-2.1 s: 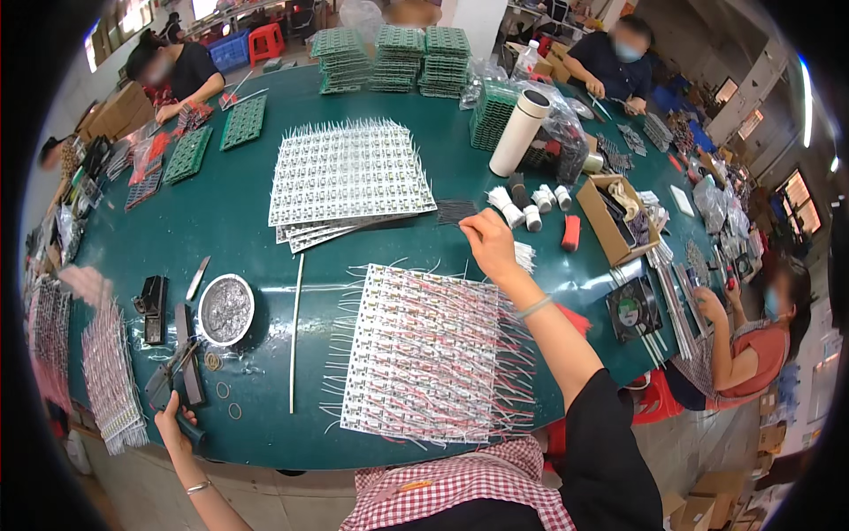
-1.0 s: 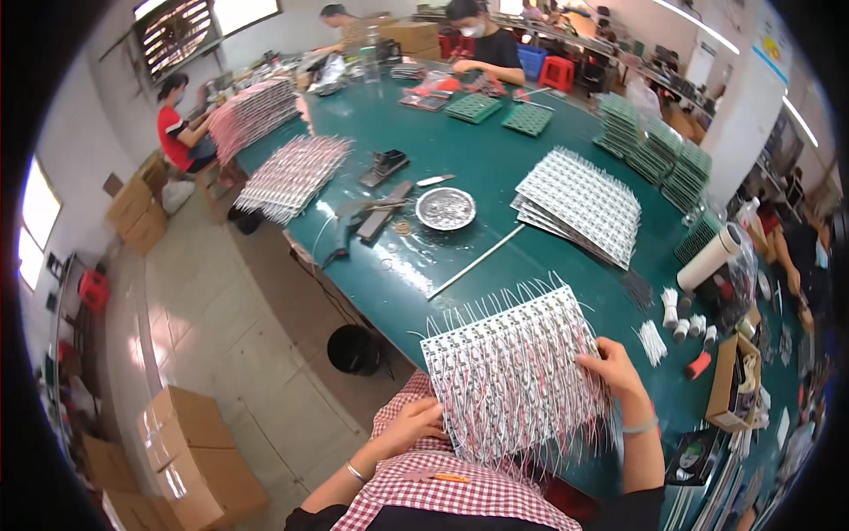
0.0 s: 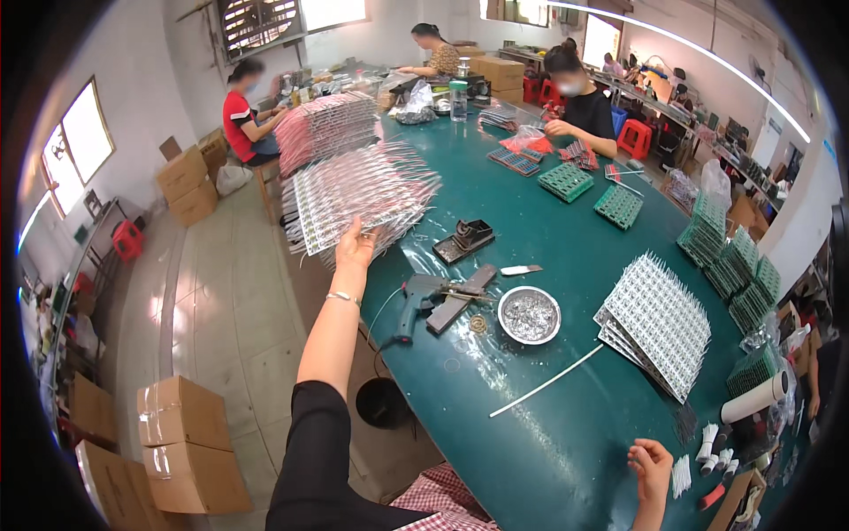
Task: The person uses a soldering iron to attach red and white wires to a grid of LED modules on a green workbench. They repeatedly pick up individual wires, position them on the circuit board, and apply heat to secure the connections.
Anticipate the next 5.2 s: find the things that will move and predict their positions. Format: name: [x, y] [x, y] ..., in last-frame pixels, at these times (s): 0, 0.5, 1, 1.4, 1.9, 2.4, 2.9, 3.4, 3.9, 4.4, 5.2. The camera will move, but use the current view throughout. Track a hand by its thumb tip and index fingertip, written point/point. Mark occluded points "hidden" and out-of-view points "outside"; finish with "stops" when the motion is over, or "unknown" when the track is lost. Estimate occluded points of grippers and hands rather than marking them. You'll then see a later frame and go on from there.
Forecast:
LED panel with red and white wires: [358, 192] [365, 210] stops
LED panel with white wires: [658, 319] [658, 319] [661, 322] [654, 320] [653, 321] [662, 335] [564, 476] [562, 480] [560, 467] [557, 454] [553, 448]
thin white rod: [547, 382] [547, 382] [547, 382] [547, 382] [547, 382] [547, 382] [547, 382] [547, 382] [521, 351] [512, 353] [539, 352]
left hand: [356, 216]/[354, 211] [371, 222]/[369, 216] [516, 266]/[520, 251] [588, 301]/[584, 297] [592, 299]/[585, 298] [593, 338]/[591, 336] outside [508, 388]/[507, 369] [463, 361]/[460, 355] [452, 360]/[450, 356] [473, 378]/[494, 369]
right hand: [638, 448]/[638, 442] [643, 435]/[644, 430] [661, 387]/[689, 386] [656, 381]/[679, 384] [658, 375]/[667, 375] [677, 394]/[685, 386] [625, 504]/[642, 483] [535, 521]/[570, 493] unknown

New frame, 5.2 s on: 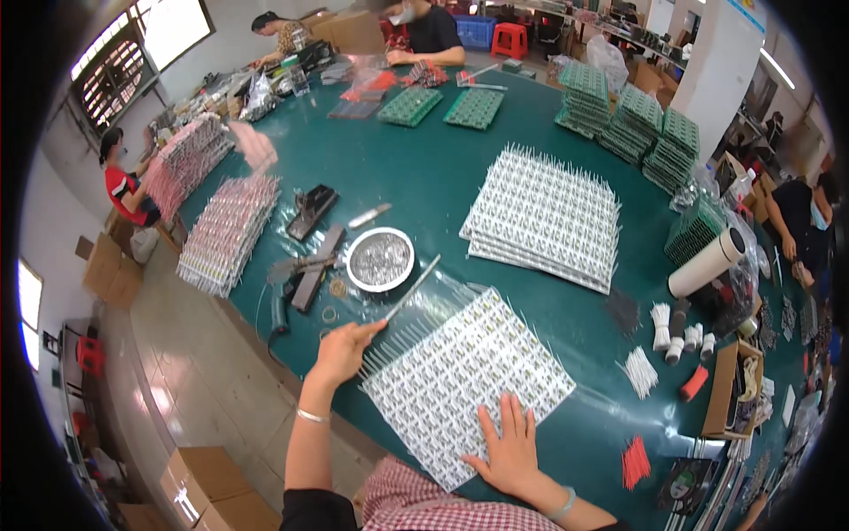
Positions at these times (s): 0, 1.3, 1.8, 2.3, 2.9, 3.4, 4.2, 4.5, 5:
dark green soldering gun: [281, 275] [281, 275] [276, 259] [199, 275] [189, 313] [230, 340] [320, 384] [332, 384] [361, 392]
thin white rod: [410, 292] [405, 311] stops
small bunch of red wires: hidden hidden hidden hidden [632, 446] [642, 440] [644, 443] [641, 436] [624, 418]
left hand: [366, 339]/[382, 323] [328, 319]/[336, 299] [265, 290]/[253, 285] [232, 289]/[235, 288] [205, 371]/[206, 355] [178, 437]/[178, 384] [331, 418]/[342, 382] [341, 423]/[355, 384] [364, 436]/[379, 390]
right hand: [463, 459]/[482, 410] [451, 443]/[472, 397] [433, 444]/[458, 397] [632, 457]/[646, 443] [635, 452]/[639, 446] [645, 446]/[647, 445] [649, 450]/[650, 444] [649, 448]/[648, 441] [617, 435]/[615, 428]

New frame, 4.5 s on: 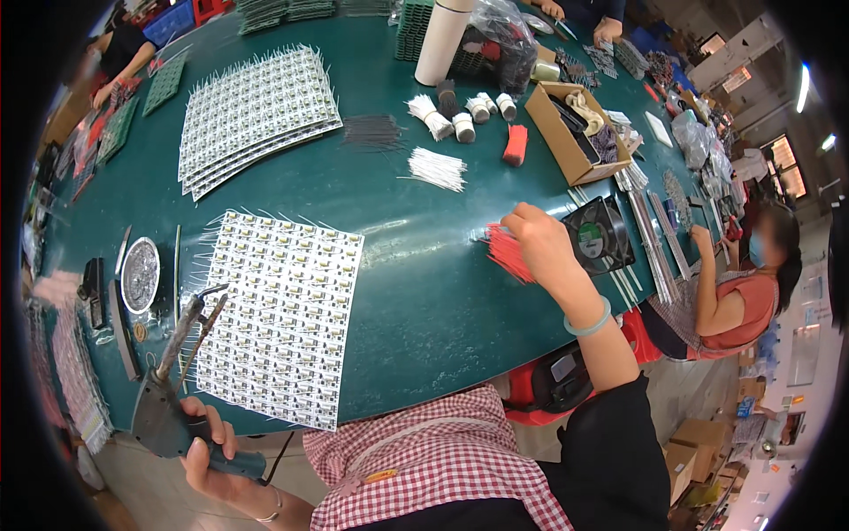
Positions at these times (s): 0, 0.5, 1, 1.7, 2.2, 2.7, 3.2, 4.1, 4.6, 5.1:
dark green soldering gun: [162, 416] [168, 402] [197, 347] [299, 301] [303, 297] [311, 297] [314, 300] [293, 312] [304, 318] [297, 324]
small bunch of red wires: [497, 228] [462, 224] [425, 220] [372, 248] [372, 248] [370, 248] [371, 249] [371, 254] [367, 263] [367, 264]
left hand: [196, 444]/[185, 400] [208, 440]/[194, 388] [239, 390]/[215, 337] [333, 335]/[314, 326] [335, 334]/[322, 323] [338, 332]/[326, 329] [338, 334]/[327, 335] [330, 345]/[315, 338] [333, 353]/[320, 346] [329, 355]/[315, 345]
right hand: [518, 234]/[511, 228] [472, 245]/[463, 241] [449, 243]/[434, 234] [391, 260]/[378, 242] [395, 260]/[379, 241] [392, 259]/[378, 243] [391, 261]/[379, 242] [388, 263]/[382, 247] [388, 273]/[375, 256] [387, 274]/[377, 257]

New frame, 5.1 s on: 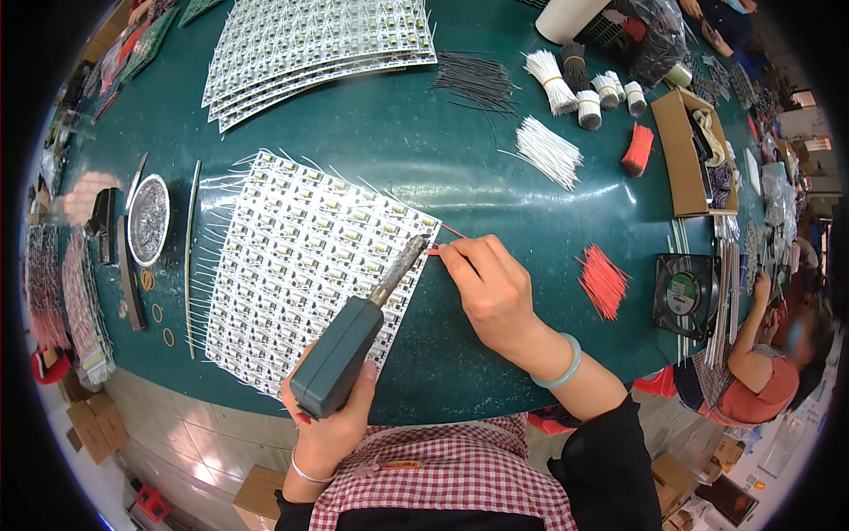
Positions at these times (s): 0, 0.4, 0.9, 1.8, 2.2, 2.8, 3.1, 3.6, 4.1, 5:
dark green soldering gun: [338, 352] [345, 351] [325, 355] [221, 363] [315, 373] [343, 366] [333, 374] [325, 377] [326, 385] [327, 394]
small bunch of red wires: [436, 252] [436, 250] [434, 252] [437, 259] [431, 268] [429, 267] [428, 268] [428, 270] [422, 283] [419, 285]
left hand: [369, 364]/[354, 349] [372, 365]/[358, 351] [342, 365]/[320, 349] [269, 376]/[234, 341] [353, 389]/[331, 364] [370, 379]/[358, 370] [366, 383]/[351, 370] [361, 390]/[341, 377] [357, 396]/[334, 380] [358, 401]/[345, 390]
right hand: [458, 269]/[452, 249] [458, 265]/[453, 248] [457, 267]/[452, 247] [457, 273]/[455, 259] [451, 284]/[444, 270] [447, 283]/[442, 268] [448, 284]/[443, 269] [449, 286]/[444, 269] [440, 301]/[433, 284] [440, 302]/[433, 285]

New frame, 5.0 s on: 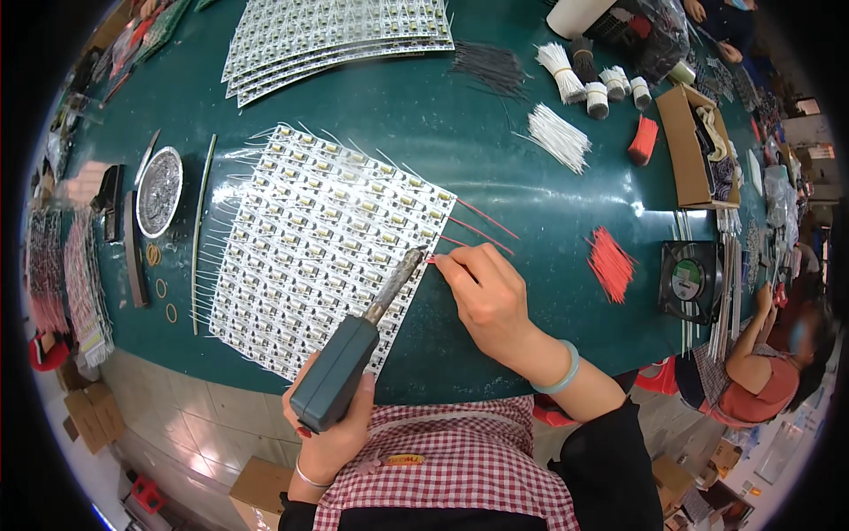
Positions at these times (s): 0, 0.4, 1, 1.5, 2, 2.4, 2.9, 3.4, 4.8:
dark green soldering gun: [336, 369] [334, 368] [341, 379] [346, 378] [338, 381] [346, 376] [78, 405] [295, 383] [340, 374]
small bunch of red wires: [432, 260] [438, 264] [427, 276] stops
left hand: [367, 376]/[354, 365] [363, 378]/[347, 361] [365, 391]/[353, 375] [366, 389]/[356, 379] [362, 391]/[352, 377] [368, 388]/[358, 379] [98, 353]/[87, 347] [330, 393]/[306, 369] [360, 385]/[353, 378]
right hand: [452, 279]/[446, 260] [458, 277]/[453, 264] [449, 293]/[439, 277] stops

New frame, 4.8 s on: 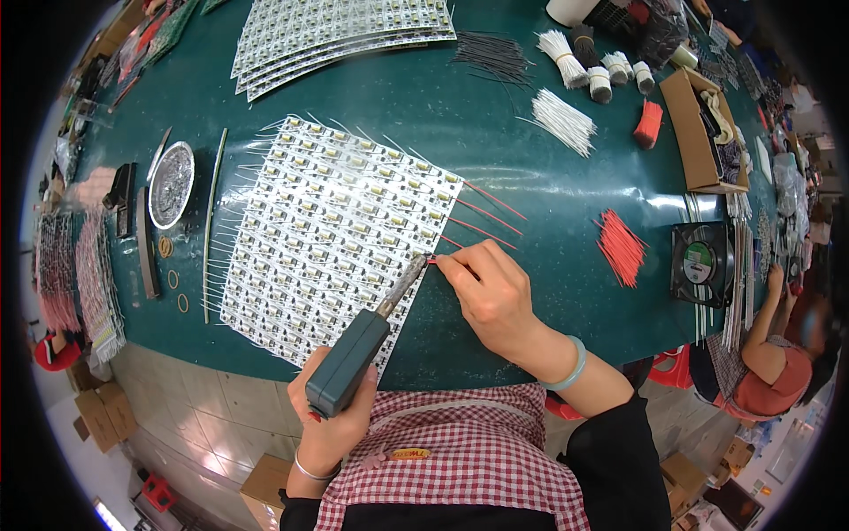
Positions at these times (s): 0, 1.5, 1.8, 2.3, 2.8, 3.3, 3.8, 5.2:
dark green soldering gun: [349, 358] [337, 379] [348, 377] [351, 377] [344, 382] [352, 377] [338, 383] [343, 395]
small bunch of red wires: [434, 260] [428, 277] [429, 275] [427, 277] [427, 275] [426, 275] [426, 274] [422, 292]
left hand: [369, 370]/[362, 362] [363, 393]/[348, 373] [369, 392]/[359, 375] [370, 387]/[359, 378] [364, 393]/[356, 380] [369, 387]/[363, 377] [364, 394]/[353, 377] [365, 403]/[355, 392]
right hand: [455, 272]/[446, 259] [447, 285]/[439, 275] [448, 285]/[439, 275] [450, 287]/[437, 275] [450, 286]/[437, 274] [450, 284]/[437, 275] [446, 288]/[439, 275] [442, 304]/[432, 296]

